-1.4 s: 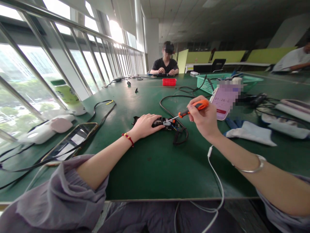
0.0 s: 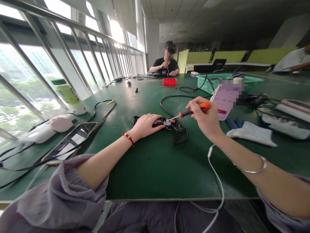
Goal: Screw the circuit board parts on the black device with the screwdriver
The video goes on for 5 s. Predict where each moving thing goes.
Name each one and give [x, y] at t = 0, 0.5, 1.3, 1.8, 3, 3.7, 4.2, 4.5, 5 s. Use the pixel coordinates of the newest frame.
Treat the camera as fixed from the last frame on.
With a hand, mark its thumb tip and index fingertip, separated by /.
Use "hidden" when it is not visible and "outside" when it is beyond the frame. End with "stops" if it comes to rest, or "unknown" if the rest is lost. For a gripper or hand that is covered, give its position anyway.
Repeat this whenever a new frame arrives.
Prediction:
right hand: [190, 102]/[189, 109] [189, 105]/[193, 99] [185, 111]/[192, 96] [184, 109]/[190, 100] [182, 110]/[184, 106] [183, 110]/[193, 95] [184, 108]/[188, 102] [183, 110]/[194, 94] [184, 107]/[186, 106]

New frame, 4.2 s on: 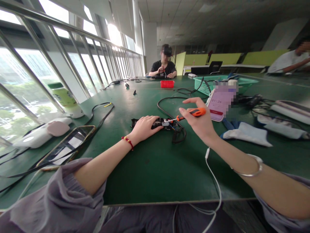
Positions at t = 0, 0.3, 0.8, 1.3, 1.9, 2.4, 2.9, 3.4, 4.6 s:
orange and black screwdriver: [185, 116] [184, 118] [184, 116] [184, 116] [190, 116] [184, 111] [188, 117] [188, 116] [171, 131]
black corded device with exposed circuit board: [156, 124] [156, 124] [156, 123] [156, 124] [156, 123] [156, 124] [155, 123] [156, 123] [146, 123]
left hand: [163, 127]/[159, 119] [163, 127]/[160, 119] [163, 127]/[160, 119] [163, 127]/[160, 119] [163, 127]/[160, 119] [162, 127]/[160, 119] [162, 127]/[159, 119] [160, 126]/[157, 123] [150, 128]/[145, 125]
right hand: [179, 111]/[184, 105] [179, 113]/[189, 97] [179, 110]/[181, 109] [180, 112]/[182, 106] [190, 110]/[193, 117] [183, 111]/[190, 101] [182, 109]/[193, 99] [184, 109]/[191, 101] [170, 136]/[166, 133]

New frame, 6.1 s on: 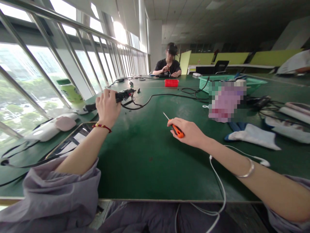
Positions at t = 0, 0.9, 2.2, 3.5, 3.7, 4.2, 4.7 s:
orange and black screwdriver: [174, 127] [180, 122] [185, 119] [178, 124] stops
black corded device with exposed circuit board: [112, 100] [161, 118] [161, 118] [159, 120] stops
left hand: [119, 101]/[118, 94] [118, 112]/[125, 110] [134, 118]/[135, 121] [161, 119]/[161, 121] [161, 120]/[162, 121] [162, 119]/[162, 121] [161, 123]/[162, 123]
right hand: [173, 132]/[168, 128] [178, 128]/[174, 119] [182, 125]/[179, 119] [175, 130]/[173, 125] stops

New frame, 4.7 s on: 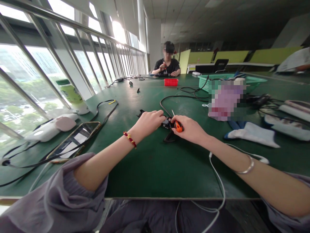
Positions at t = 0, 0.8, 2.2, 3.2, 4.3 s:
orange and black screwdriver: [177, 124] [176, 124] [190, 108] [184, 112] [174, 98]
left hand: [160, 122]/[161, 122] [167, 122]/[170, 122] [164, 125]/[173, 119] [166, 132]/[170, 126] [166, 132]/[170, 128]
right hand: [174, 130]/[172, 125] [174, 130]/[172, 125] [182, 115]/[183, 103] [183, 111]/[187, 113] [173, 95]/[173, 92]

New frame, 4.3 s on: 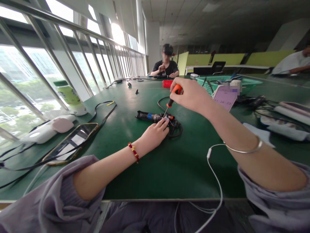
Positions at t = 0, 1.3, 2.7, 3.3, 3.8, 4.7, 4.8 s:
right hand: [171, 96]/[171, 93] [172, 97]/[174, 90] [165, 99]/[171, 99] [165, 96]/[168, 93] [164, 102]/[166, 92] [159, 92]/[167, 96] [162, 95]/[165, 95]

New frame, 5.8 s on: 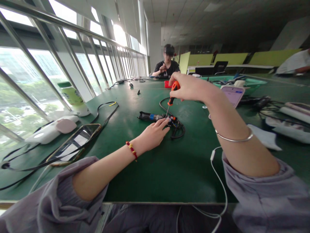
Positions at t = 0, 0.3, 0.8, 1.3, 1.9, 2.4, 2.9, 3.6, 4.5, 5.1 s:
left hand: [163, 134]/[171, 128] [145, 104]/[148, 106] [125, 95]/[144, 95] [144, 105]/[145, 103] [150, 111]/[148, 107] [153, 112]/[150, 108] [155, 114]/[148, 111] [154, 113]/[150, 112] [155, 114]/[153, 110] [152, 116]/[155, 113]
right hand: [169, 97]/[169, 87] [167, 94]/[167, 88] [169, 97]/[169, 86] [168, 93]/[172, 97] [167, 94]/[171, 92] [166, 92]/[171, 94] [165, 93]/[167, 93] [165, 96]/[166, 91] [165, 91]/[172, 97] [168, 102]/[170, 100]

